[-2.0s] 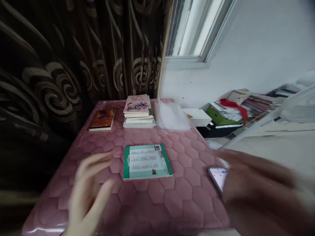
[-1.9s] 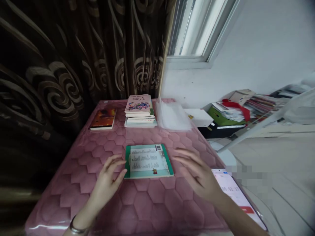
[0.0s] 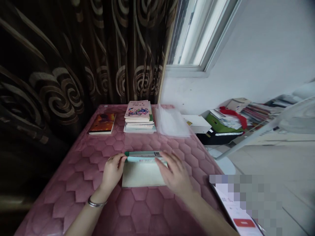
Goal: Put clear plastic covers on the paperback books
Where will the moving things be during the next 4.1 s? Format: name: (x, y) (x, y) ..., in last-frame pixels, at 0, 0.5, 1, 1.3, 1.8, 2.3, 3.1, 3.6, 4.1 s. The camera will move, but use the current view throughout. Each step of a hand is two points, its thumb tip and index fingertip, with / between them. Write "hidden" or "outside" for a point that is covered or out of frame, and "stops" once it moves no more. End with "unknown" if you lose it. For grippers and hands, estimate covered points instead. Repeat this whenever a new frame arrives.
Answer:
green paperback book: (144, 168) (144, 160) (146, 163) (147, 166) stops
clear plastic book cover: (144, 157) (141, 136) (144, 138) (143, 140) (142, 141) (142, 140) stops
left hand: (125, 157)/(126, 158) (121, 135)/(122, 140) (131, 136)/(129, 136) (130, 138)/(129, 136) (131, 147)/(129, 136) (131, 148)/(127, 136) (131, 146)/(127, 139) stops
right hand: (161, 165)/(152, 160) (137, 161)/(132, 152) (134, 158)/(131, 145) (133, 170)/(132, 151) (132, 169)/(131, 152) (131, 169)/(130, 151) (152, 147)/(154, 139) (154, 146)/(158, 141) (156, 145)/(161, 142)

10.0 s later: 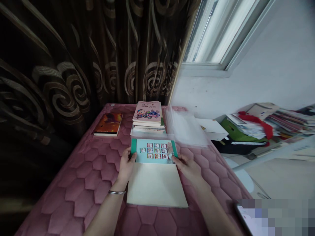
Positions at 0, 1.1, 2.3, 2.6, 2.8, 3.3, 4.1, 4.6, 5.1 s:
clear plastic book cover: (153, 140) (152, 141) (154, 143) (154, 143) (154, 144) (154, 143) (154, 143) (153, 143) (154, 147)
left hand: (136, 153)/(134, 149) (137, 153)/(134, 150) (138, 153)/(136, 151) (138, 154)/(136, 151) (139, 154)/(136, 152) (138, 154)/(136, 152) (138, 154)/(136, 153) (139, 158)/(136, 153) (137, 161)/(137, 154)

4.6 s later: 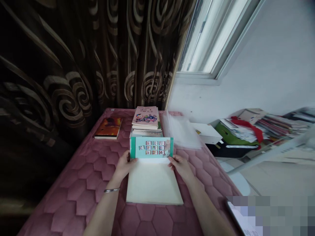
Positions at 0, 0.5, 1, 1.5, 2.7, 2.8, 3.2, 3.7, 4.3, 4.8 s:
green paperback book: (153, 169) (153, 172) (154, 172) (154, 181) (153, 181) (154, 181) (153, 181) (152, 182) (153, 181) (144, 182)
clear plastic book cover: (152, 145) (152, 148) (153, 150) (154, 179) (153, 181) (154, 181) (153, 181) (152, 182) (153, 181) (144, 182)
left hand: (138, 159)/(135, 154) (136, 162)/(136, 155) (135, 158)/(135, 155) (132, 175)/(139, 176) (146, 186)/(148, 168) (144, 185)/(147, 169) (130, 197)/(131, 184) (131, 182)/(128, 178) (132, 183)/(129, 173) (125, 182)/(121, 175)
right hand: (168, 157)/(168, 159) (170, 161)/(171, 160) (170, 161)/(171, 161) (178, 174)/(169, 174) (164, 178)/(163, 164) (166, 179)/(164, 166) (180, 194)/(173, 180) (178, 190)/(174, 183) (180, 189)/(174, 185) (160, 206)/(153, 201)

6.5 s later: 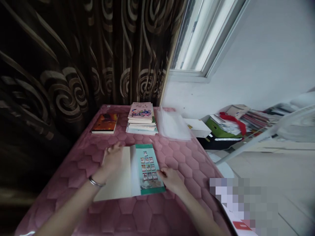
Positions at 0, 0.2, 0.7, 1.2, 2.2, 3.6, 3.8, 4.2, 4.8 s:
left hand: (119, 156)/(124, 148) (146, 174)/(144, 160) (150, 180)/(145, 161) (150, 180)/(145, 161) (150, 181)/(145, 161) (148, 180)/(144, 161) (147, 191)/(144, 161) (146, 196)/(144, 161) (146, 197)/(144, 161)
right hand: (158, 170)/(162, 179) (159, 171)/(161, 180) (160, 176)/(154, 168) (153, 154)/(150, 150) (152, 172)/(148, 158) (148, 160)/(149, 149) (152, 178)/(154, 163) (154, 188)/(161, 172) (160, 173)/(164, 155)

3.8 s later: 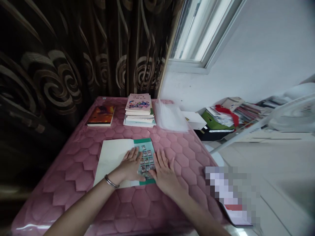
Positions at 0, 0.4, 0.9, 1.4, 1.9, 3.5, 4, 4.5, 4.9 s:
green paperback book: (128, 163) (129, 163) (128, 163) (128, 163) (131, 162) (129, 149) (138, 156) (143, 149) (142, 147)
clear plastic book cover: (146, 161) (147, 161) (147, 161) (147, 161) (147, 160) (129, 149) (138, 156) (143, 149) (142, 147)
left hand: (145, 181)/(142, 152) (144, 185)/(141, 152) (145, 186)/(142, 152) (144, 188)/(141, 153) (131, 175)/(132, 160) (135, 150)/(137, 148) (126, 145)/(126, 144) (128, 142)/(127, 137) (127, 142)/(129, 135)
right hand: (150, 168)/(152, 154) (151, 178)/(159, 163) (158, 163)/(161, 146) (151, 137)/(155, 132) (152, 154)/(154, 156) (153, 139)/(143, 141) (151, 146)/(147, 144) (153, 138)/(149, 142) (152, 138)/(149, 140)

